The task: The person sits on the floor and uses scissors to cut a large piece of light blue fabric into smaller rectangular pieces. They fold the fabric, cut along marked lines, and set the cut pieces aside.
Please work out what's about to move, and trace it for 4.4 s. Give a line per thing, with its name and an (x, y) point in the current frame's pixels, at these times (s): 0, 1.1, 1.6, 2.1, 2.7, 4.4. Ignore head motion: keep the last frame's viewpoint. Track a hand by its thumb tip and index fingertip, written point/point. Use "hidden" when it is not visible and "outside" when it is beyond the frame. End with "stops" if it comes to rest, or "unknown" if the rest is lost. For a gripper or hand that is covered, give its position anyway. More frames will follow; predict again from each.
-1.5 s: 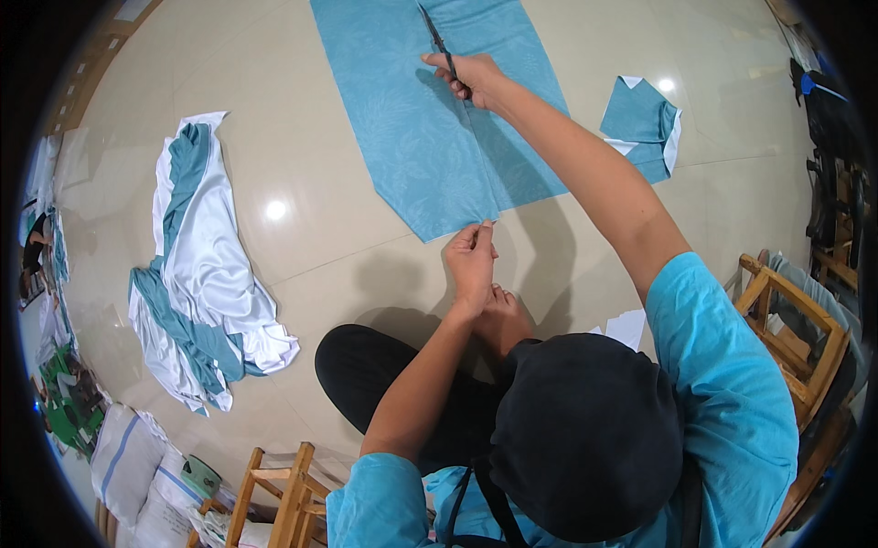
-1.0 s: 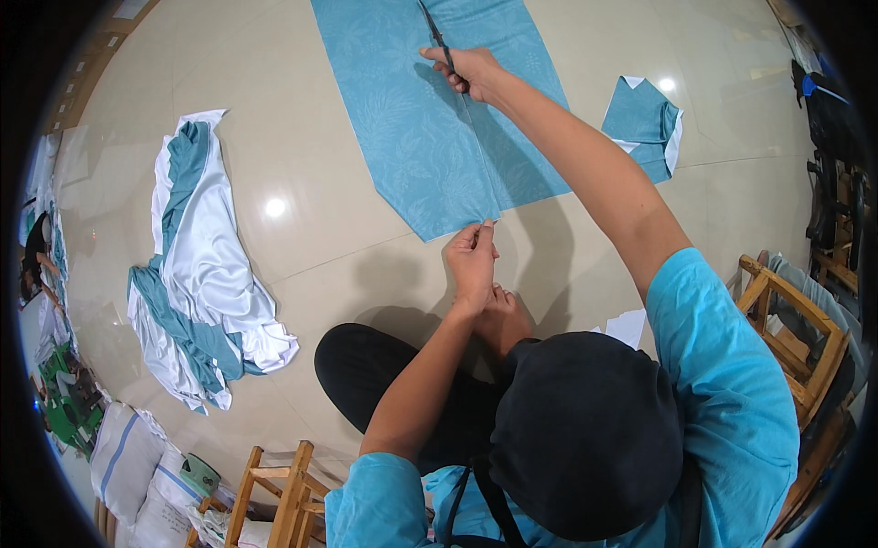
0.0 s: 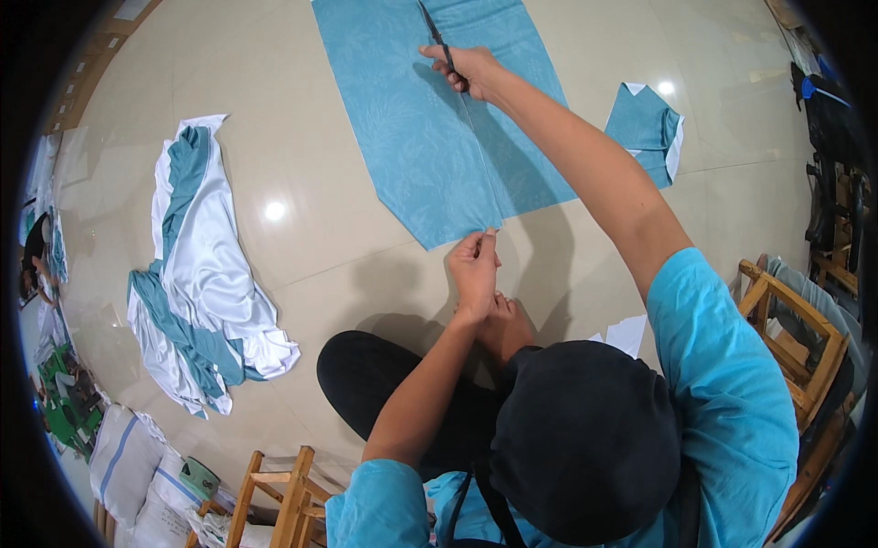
black scissors: (443, 49) (441, 44) (440, 44) (434, 31) (432, 28) (432, 15)
right hand: (419, 54)/(436, 67) (414, 48)/(432, 60) (416, 50)/(434, 61) (411, 36)/(429, 50) (407, 35)/(426, 46) (407, 26)/(424, 37)

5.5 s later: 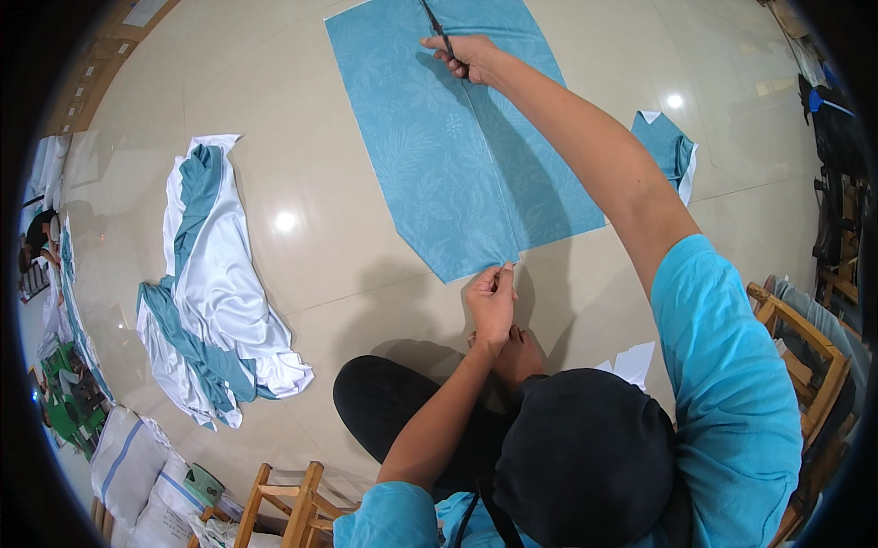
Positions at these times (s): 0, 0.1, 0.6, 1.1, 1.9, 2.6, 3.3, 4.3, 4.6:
black scissors: (444, 37) (444, 37) (445, 37) (442, 34) (439, 23) stops
right hand: (418, 45)/(433, 53) (418, 45)/(433, 53) (418, 47)/(435, 54) (417, 43)/(434, 51) (413, 33)/(428, 41) stops

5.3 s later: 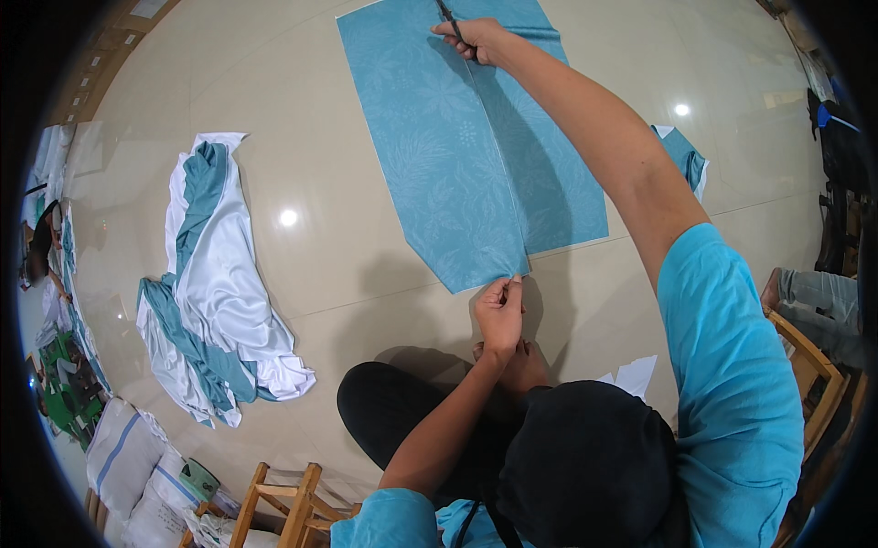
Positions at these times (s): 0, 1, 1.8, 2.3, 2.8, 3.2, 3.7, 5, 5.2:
black scissors: (453, 22) (474, 85) (769, 153) (663, 379) (653, 370) (643, 362) (629, 351) stops
light blue patterned fabric piece: (468, 144) (455, 143) (696, 146) (687, 166) stops
large blue fabric sheet with white border: (221, 264) (221, 264) (221, 264) (221, 264) (221, 264) (214, 253) (452, 232) (491, 262) (368, 215)
left hand: (517, 276)/(523, 292) (523, 277)/(526, 290) (411, 264)/(411, 252) (397, 256)/(397, 241) (305, 268)/(277, 262) (277, 298)/(266, 299) (537, 290)/(532, 266) unknown
right hand: (426, 31)/(441, 37) (473, 125)/(496, 102) (753, 127)/(754, 123) (615, 365)/(644, 348) (612, 379)/(623, 369) (480, 336)/(480, 320) (581, 335)/(587, 326) (588, 279)/(585, 230) (567, 157)/(548, 134)

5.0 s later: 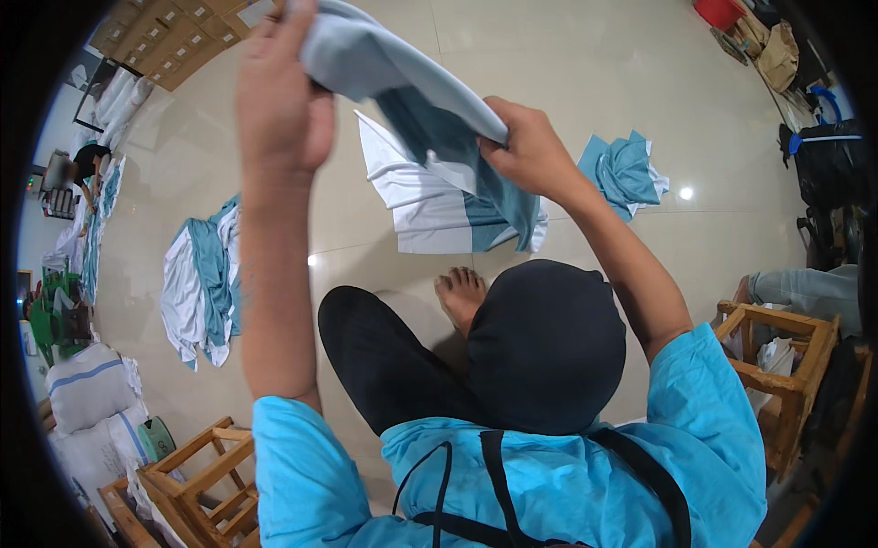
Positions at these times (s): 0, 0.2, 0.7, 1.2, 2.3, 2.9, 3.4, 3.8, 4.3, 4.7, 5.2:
large blue fabric sheet with white border: (432, 130) (391, 109) (345, 115) (341, 139) (372, 71) (374, 86) (395, 132) (404, 182) (411, 176) stops
right hand: (480, 147)/(478, 127) (488, 124)/(481, 115) outside (501, 32)/(491, 24) outside outside outside (527, 26)/(544, 37) (528, 136)/(536, 121) (532, 219)/(544, 195) (546, 249)/(558, 231)

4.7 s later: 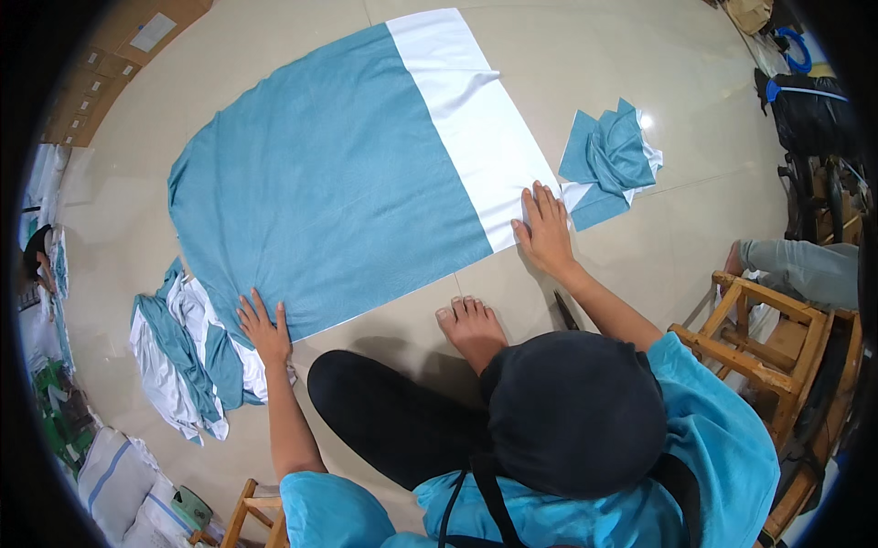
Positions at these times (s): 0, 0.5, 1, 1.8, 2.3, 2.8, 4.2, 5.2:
black scissors: (565, 312) (565, 312) (572, 328) (530, 307) (512, 319) hidden (517, 327) (527, 336)
left hand: (279, 305)/(252, 288) (283, 315)/(252, 300) (355, 287)/(333, 280) (375, 263)/(345, 257) (389, 515)/(395, 464) (360, 453)/(351, 405) (310, 259)/(266, 254) (394, 288)/(388, 284)
right hand: (517, 222)/(528, 192) (540, 260)/(550, 235) (569, 357)/(577, 346) (489, 334)/(485, 331) (533, 362)/(533, 358) unknown

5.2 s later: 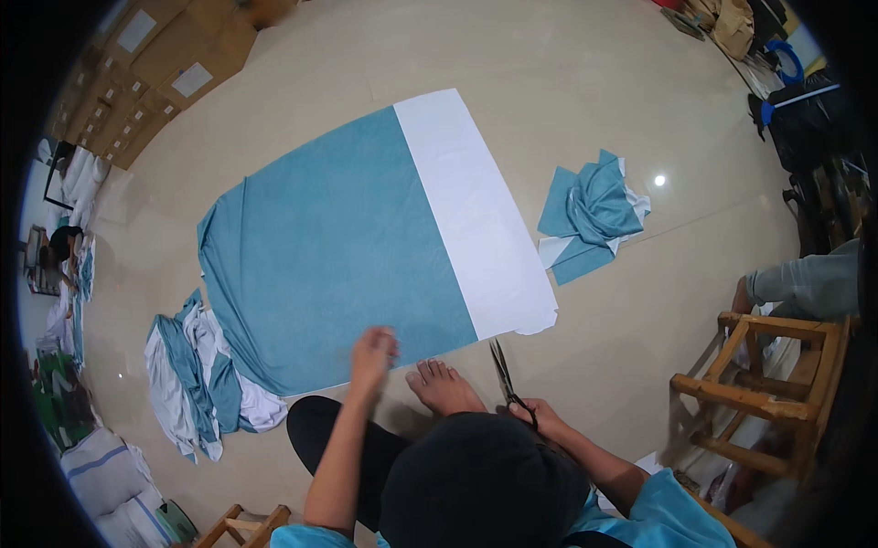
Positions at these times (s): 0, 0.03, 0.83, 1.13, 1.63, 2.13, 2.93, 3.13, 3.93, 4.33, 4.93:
black scissors: (508, 385) (504, 384) (497, 372) (495, 363) (495, 362) (496, 362) (495, 364) (495, 364) (493, 354) stops
left hand: (384, 334)/(381, 332) (402, 342)/(402, 341) (447, 339)/(405, 303) (453, 344)/(408, 305) (453, 345)/(408, 306) unknown
right hand: (510, 404)/(510, 418) (507, 403)/(507, 417) (494, 395)/(501, 408) (495, 390)/(498, 403) (491, 389)/(503, 401) (491, 388)/(505, 401) (491, 390)/(504, 403) (491, 390)/(504, 403) (487, 377)/(503, 392) (486, 376)/(503, 391) (485, 373)/(497, 387)

